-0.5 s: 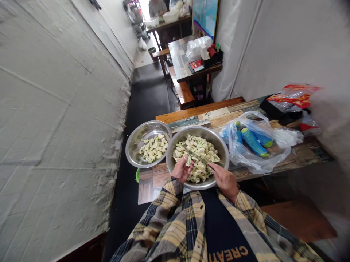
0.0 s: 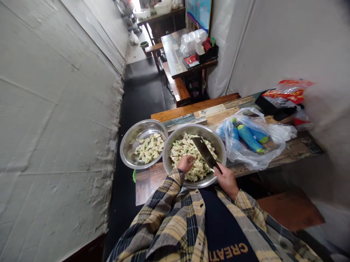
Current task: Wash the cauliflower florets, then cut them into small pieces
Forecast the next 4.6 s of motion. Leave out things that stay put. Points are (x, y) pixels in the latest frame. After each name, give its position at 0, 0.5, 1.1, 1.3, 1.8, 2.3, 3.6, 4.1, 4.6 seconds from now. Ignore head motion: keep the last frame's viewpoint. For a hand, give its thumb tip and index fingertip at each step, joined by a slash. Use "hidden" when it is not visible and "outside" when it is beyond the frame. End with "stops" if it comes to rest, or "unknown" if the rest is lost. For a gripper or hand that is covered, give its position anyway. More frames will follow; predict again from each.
dark-bladed cleaver: (205, 152) (207, 153) (201, 154) (199, 155) (196, 152) (183, 152) (125, 161) (128, 161) (133, 155)
large cauliflower floret: hidden hidden hidden hidden (138, 144) (127, 142) (119, 158) (117, 161) (121, 158)
left hand: (194, 163)/(196, 161) (196, 166)/(196, 162) (189, 163)/(185, 157) (189, 162)/(186, 152) (144, 146)/(137, 139) (131, 143)/(126, 138) (118, 160)/(123, 151) (117, 163)/(122, 153) (120, 160)/(125, 153)
right hand: (215, 167)/(213, 162) (217, 168)/(214, 162) (211, 169)/(208, 169) (210, 170)/(206, 168) (203, 167)/(202, 168) (185, 167)/(188, 168) (134, 174)/(135, 167) (136, 173)/(139, 167) (138, 165)/(142, 168)

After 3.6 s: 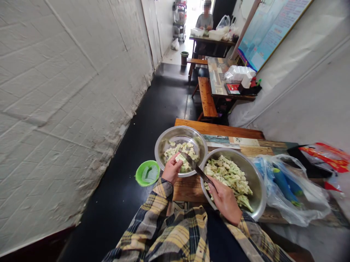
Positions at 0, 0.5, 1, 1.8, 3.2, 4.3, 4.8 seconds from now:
dark-bladed cleaver: (194, 165) (191, 165) (195, 160) (190, 159) hidden (248, 168) (253, 174)
left hand: (183, 161)/(181, 152) (182, 163)/(182, 154) (182, 161)/(182, 153) (177, 156)/(177, 150) (182, 159)/(182, 153) (213, 177)/(216, 174) (216, 183)/(217, 185)
right hand: (210, 186)/(204, 177) (206, 183)/(201, 176) (203, 175)/(201, 178) (203, 176)/(199, 171) unknown

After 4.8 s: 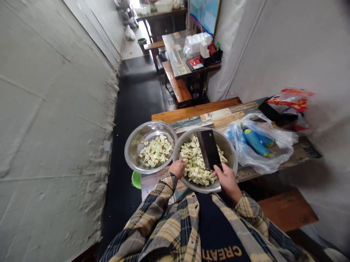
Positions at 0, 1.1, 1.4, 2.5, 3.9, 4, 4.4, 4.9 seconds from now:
dark-bladed cleaver: (209, 150) (216, 152) (216, 151) (213, 153) (227, 155) (225, 153) (215, 152) (213, 155)
pale cauliflower floret: hidden hidden hidden hidden hidden (199, 158) (190, 160) hidden
left hand: (185, 169)/(185, 171) (197, 174)/(195, 171) (195, 171)/(194, 171) (201, 169)/(201, 168) (202, 164)/(203, 162) (201, 162)/(201, 161) (190, 160)/(193, 159) (185, 163)/(186, 160)
right hand: (214, 165)/(213, 168) (222, 168)/(219, 168) (222, 167)/(219, 168) (219, 167)/(217, 169) (231, 170)/(228, 172) (230, 169)/(227, 170) (222, 167)/(219, 169) (219, 169)/(217, 171)

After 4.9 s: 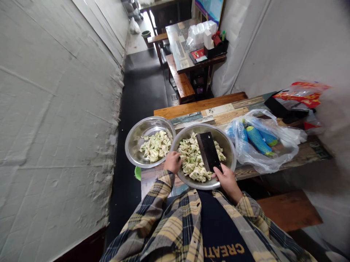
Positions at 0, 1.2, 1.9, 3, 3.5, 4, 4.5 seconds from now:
dark-bladed cleaver: (208, 152) (208, 152) (210, 152) (204, 152) (212, 152) (209, 152) (216, 153)
left hand: (181, 159)/(182, 156) (177, 153)/(177, 154) (190, 163)/(187, 162) (183, 156)/(183, 154) (191, 161)/(190, 163) (188, 163)/(187, 156) (199, 172)/(201, 170)
right hand: (213, 167)/(212, 168) (214, 166)/(213, 167) (216, 167)/(214, 165) (209, 167)/(208, 167) (217, 167)/(215, 168) (215, 167)/(213, 167) (223, 168)/(220, 167)

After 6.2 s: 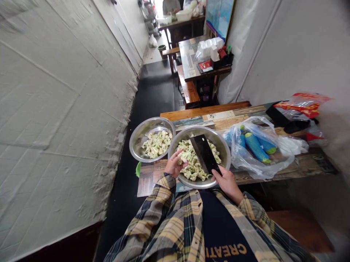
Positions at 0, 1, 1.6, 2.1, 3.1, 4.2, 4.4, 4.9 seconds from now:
dark-bladed cleaver: (204, 154) (209, 157) (206, 158) (210, 158) (212, 157) (206, 148) (208, 136) (189, 150)
left hand: (182, 157)/(182, 151) (189, 167)/(190, 166) (182, 159)/(183, 158) (191, 176)/(192, 175) (197, 178)/(194, 175) (162, 146)/(160, 144) (164, 142)/(159, 138) (192, 165)/(192, 160)
right hand: (212, 169)/(210, 171) (217, 174)/(214, 173) (214, 173)/(211, 171) (218, 174)/(215, 174) (219, 173)/(216, 172) (213, 162)/(211, 164) (215, 151)/(213, 147) (200, 162)/(194, 154)

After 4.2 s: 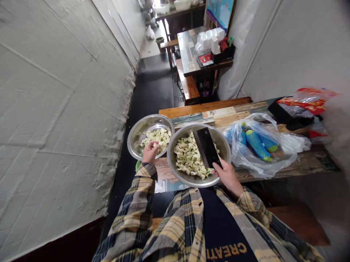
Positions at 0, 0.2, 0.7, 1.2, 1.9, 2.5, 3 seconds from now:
dark-bladed cleaver: (206, 148) (208, 134) (188, 149) (226, 145) (218, 145) (223, 150) (224, 149)
left hand: (160, 145)/(158, 143) (162, 141)/(157, 137) (191, 164)/(191, 159) (202, 154)/(202, 151) (177, 143)/(176, 142) (202, 144)/(200, 143) (200, 142)/(198, 142)
right hand: (213, 162)/(211, 163) (215, 151)/(213, 146) (200, 162)/(193, 154) (227, 159)/(224, 158) (221, 162)/(219, 161) (226, 167)/(223, 162) (227, 166)/(225, 161)

